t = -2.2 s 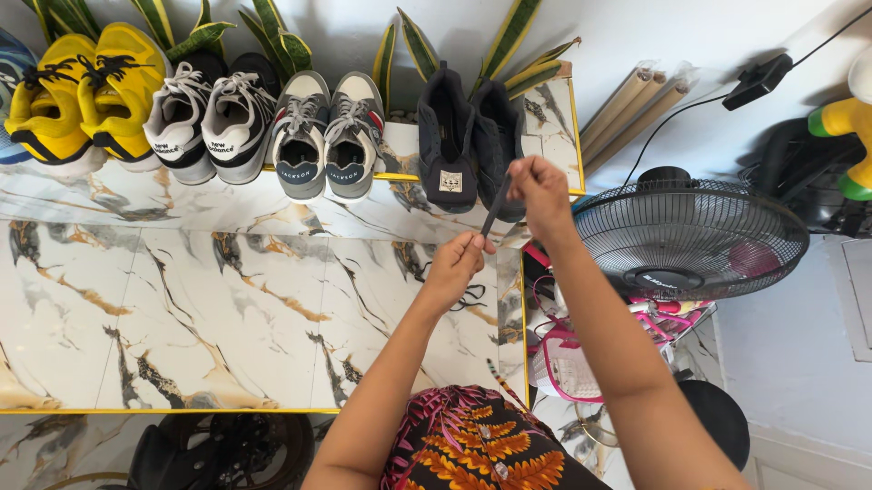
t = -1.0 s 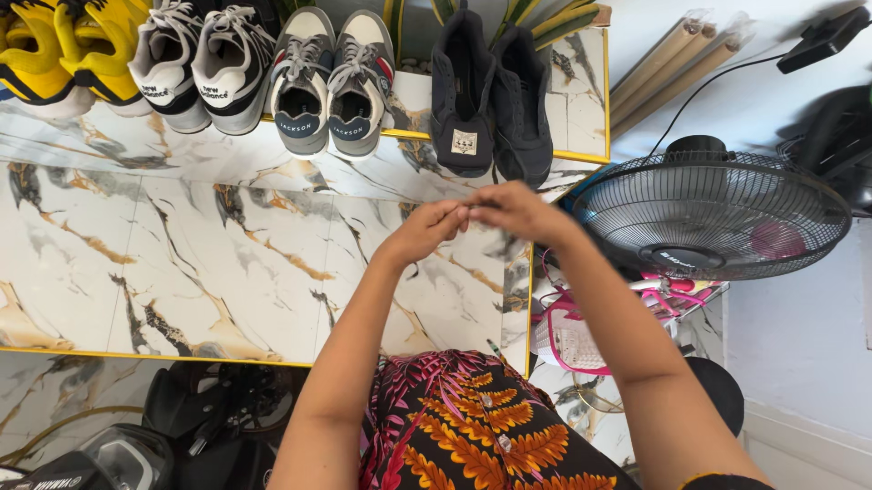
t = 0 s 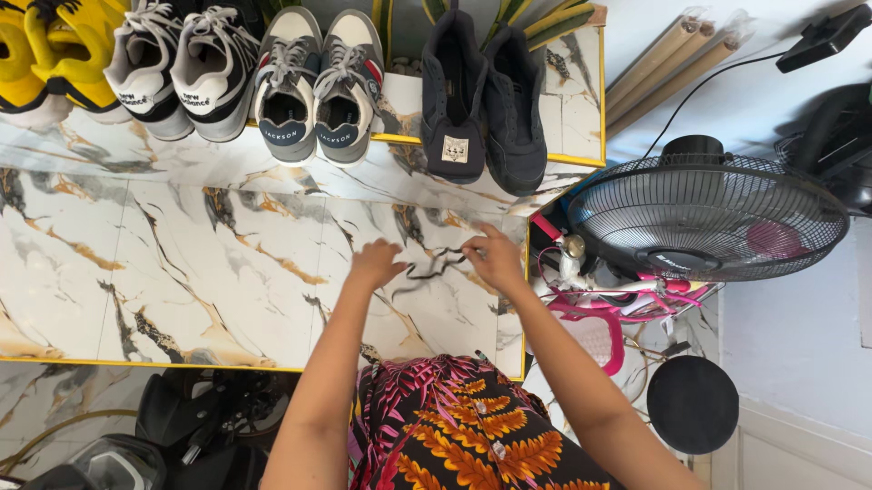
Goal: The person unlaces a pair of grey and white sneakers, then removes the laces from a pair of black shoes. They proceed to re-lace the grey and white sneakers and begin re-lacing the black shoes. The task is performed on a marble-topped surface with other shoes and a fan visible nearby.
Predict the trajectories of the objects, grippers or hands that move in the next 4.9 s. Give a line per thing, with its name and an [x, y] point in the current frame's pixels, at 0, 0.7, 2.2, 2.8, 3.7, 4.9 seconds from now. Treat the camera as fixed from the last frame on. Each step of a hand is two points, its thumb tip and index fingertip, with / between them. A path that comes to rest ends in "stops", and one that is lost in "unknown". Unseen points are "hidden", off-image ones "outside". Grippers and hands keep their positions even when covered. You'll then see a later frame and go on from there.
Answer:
black shoe with white tongue label: [452, 98] [452, 98] [452, 103] [454, 78] [450, 111] [437, 117]
flat black shoelace: [456, 253] [463, 209] [455, 207] [529, 219] [512, 214] hidden
left hand: [405, 267]/[399, 253] [339, 224]/[341, 241] [457, 99]/[450, 82] [506, 109]/[511, 91] [448, 107]/[444, 70] [440, 67]/[425, 73]
right hand: [466, 249]/[467, 247] [686, 182]/[677, 187] [448, 188]/[460, 166] [550, 142]/[551, 136] [466, 65]/[486, 74] [446, 107]/[479, 107]

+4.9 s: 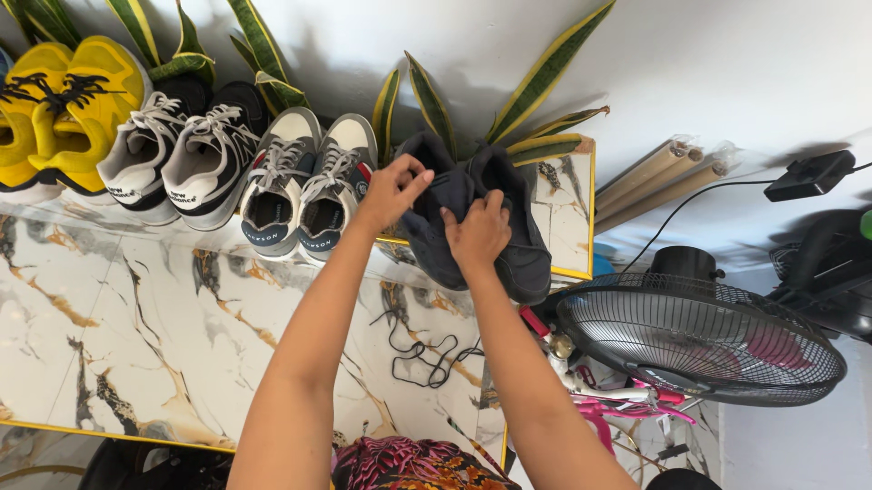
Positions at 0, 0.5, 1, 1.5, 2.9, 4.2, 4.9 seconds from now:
flat black shoelace: hidden [505, 305] [526, 312] [540, 311] [524, 320] stops
left hand: [434, 180]/[421, 181] [508, 237]/[505, 227] [531, 268]/[527, 248] [532, 268]/[525, 249] [517, 255]/[518, 252] [508, 269]/[515, 260] [507, 268]/[517, 260]
right hand: [439, 212]/[472, 213] [567, 243]/[568, 235] [548, 271]/[547, 261] [550, 259]/[554, 259] [531, 260]/[538, 245] [525, 268]/[529, 265] [526, 248]/[531, 259]

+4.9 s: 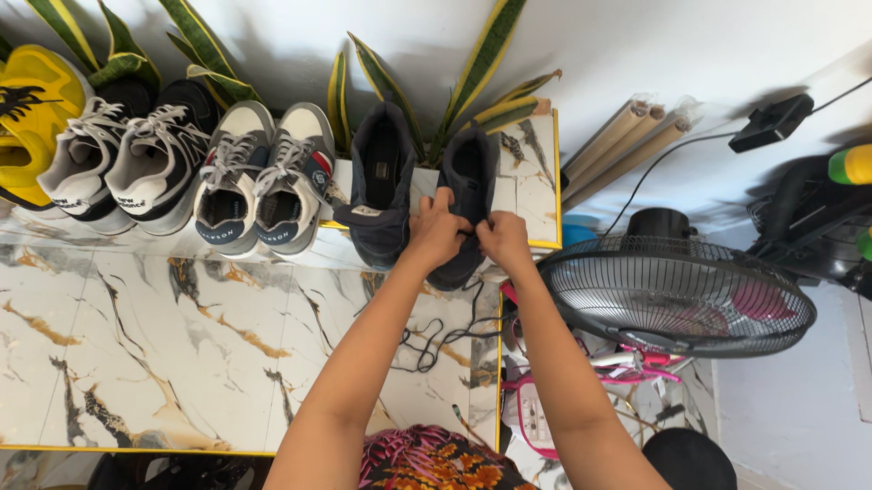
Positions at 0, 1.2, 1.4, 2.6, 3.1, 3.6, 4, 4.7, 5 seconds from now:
black shoe: [465, 201] [477, 201] [475, 203] [479, 204] [479, 200] [471, 196] [470, 194] [476, 186] [473, 184]
flat black shoelace: [476, 291] [474, 290] [473, 292] [467, 293] [464, 248] [436, 273] [479, 235] [482, 230] [472, 238]
left hand: [461, 242]/[470, 234] [461, 238]/[449, 221] [455, 242]/[446, 222] [453, 234]/[448, 230] [446, 259]/[443, 260] [416, 317]/[409, 307] [477, 238]/[466, 235] [475, 241]/[459, 238] [460, 260]/[450, 261]
right hand: [479, 221]/[487, 232] [475, 231]/[477, 226] [472, 236]/[472, 229] [463, 240]/[475, 227] [482, 247]/[487, 248] [487, 244]/[501, 245] [489, 241]/[503, 245] stops

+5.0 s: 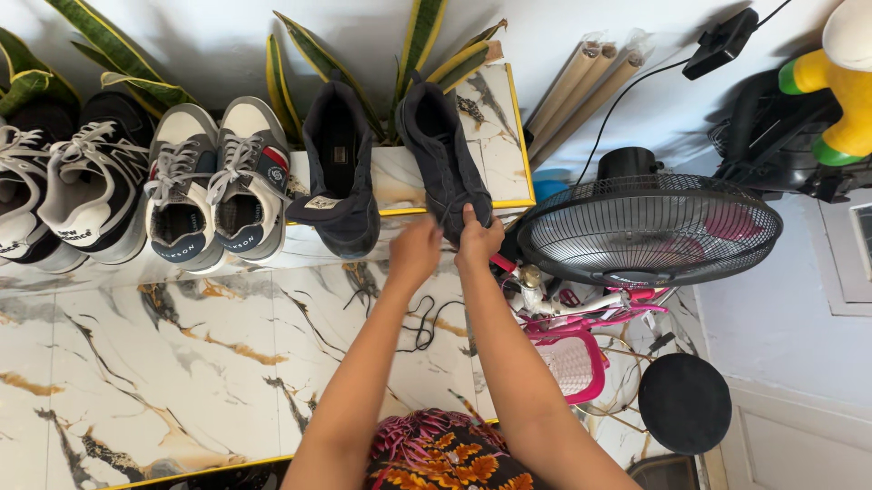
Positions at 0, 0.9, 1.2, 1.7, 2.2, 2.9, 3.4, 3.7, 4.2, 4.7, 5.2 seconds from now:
black shoe: [443, 157] [452, 161] [436, 151] [436, 151] [436, 151] [436, 151] [436, 151] [436, 151] [436, 151] [436, 151] [426, 175]
flat black shoelace: [448, 210] [441, 228] [432, 210] [422, 231] [417, 268] [413, 280] [454, 349] [454, 401] [473, 404] [495, 301] [472, 253]
left hand: [440, 234]/[430, 236] [425, 254]/[417, 256] [409, 242]/[408, 245] [407, 279]/[409, 283] [418, 358]/[420, 361] [436, 358]/[441, 361] [452, 431]/[458, 426] outside/[464, 484] outside/[453, 484] [469, 299]/[434, 297] [446, 245]/[444, 251]
right hand: [469, 204]/[484, 210] [471, 206]/[481, 214] [488, 193]/[510, 187] [482, 242]/[474, 247] [445, 355]/[441, 353] [464, 349]/[454, 350] [478, 429]/[470, 419] [487, 483]/[482, 475] outside [507, 275]/[507, 266] [475, 208]/[476, 211]

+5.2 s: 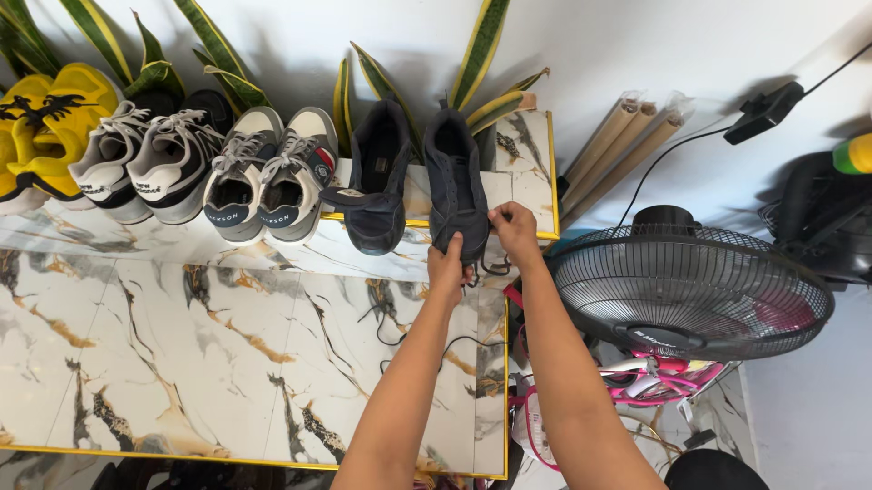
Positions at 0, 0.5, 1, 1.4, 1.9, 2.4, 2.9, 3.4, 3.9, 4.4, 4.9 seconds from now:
black shoe: [455, 185] [452, 187] [448, 187] [446, 175] [448, 170] [447, 170] [441, 159] [445, 164] stops
flat black shoelace: [484, 252] [485, 256] [470, 254] [464, 207] [453, 200] [450, 197] [434, 183] [444, 183] [460, 176] [440, 157] [423, 160]
left hand: [459, 232]/[458, 240] [443, 240]/[425, 245] [443, 214]/[434, 202] [449, 204]/[432, 190] [447, 200]/[436, 186] [447, 195]/[439, 187] [447, 198]/[443, 176] [449, 196]/[445, 175] [448, 199]/[444, 178] [449, 200]/[443, 180] [449, 185]/[443, 181]
right hand: [491, 211]/[492, 214] [515, 234]/[504, 225] [473, 214]/[472, 205] [466, 206]/[466, 203] [460, 197]/[458, 193] [454, 195]/[453, 187] [439, 169]/[437, 164] [443, 177]/[455, 172] [458, 141]/[471, 140] [431, 136]/[439, 140] [445, 145]/[448, 160]

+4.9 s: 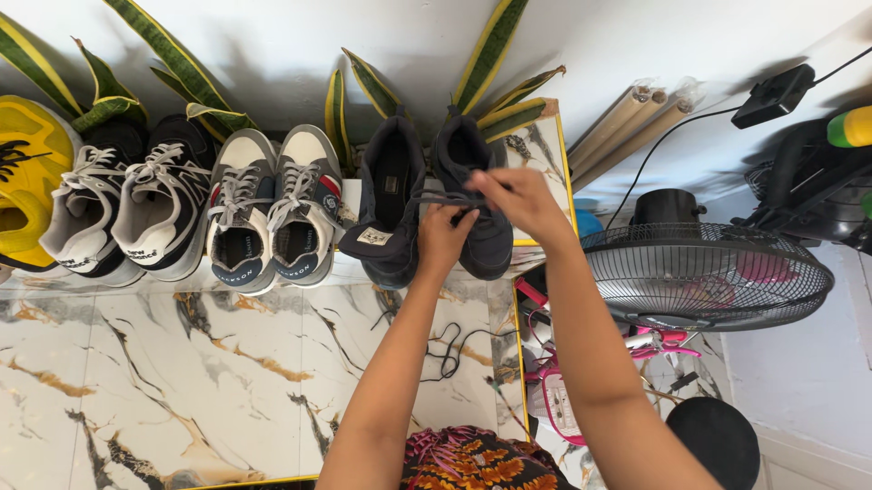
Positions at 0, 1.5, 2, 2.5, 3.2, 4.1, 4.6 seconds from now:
flat black shoelace: [454, 199] [468, 217] [463, 218] [438, 220] [485, 229] [486, 211] [485, 216]
left hand: [476, 214]/[467, 208] [462, 212]/[454, 213] [437, 220]/[445, 197] [496, 329]/[496, 320] [476, 236]/[479, 221] [476, 208]/[473, 207] [475, 214]/[475, 213]
right hand: [478, 183]/[480, 195] [475, 216]/[478, 214] [487, 276]/[495, 267] [413, 268]/[424, 263] [497, 238]/[497, 227] [493, 209]/[494, 209] [491, 213]/[490, 213]

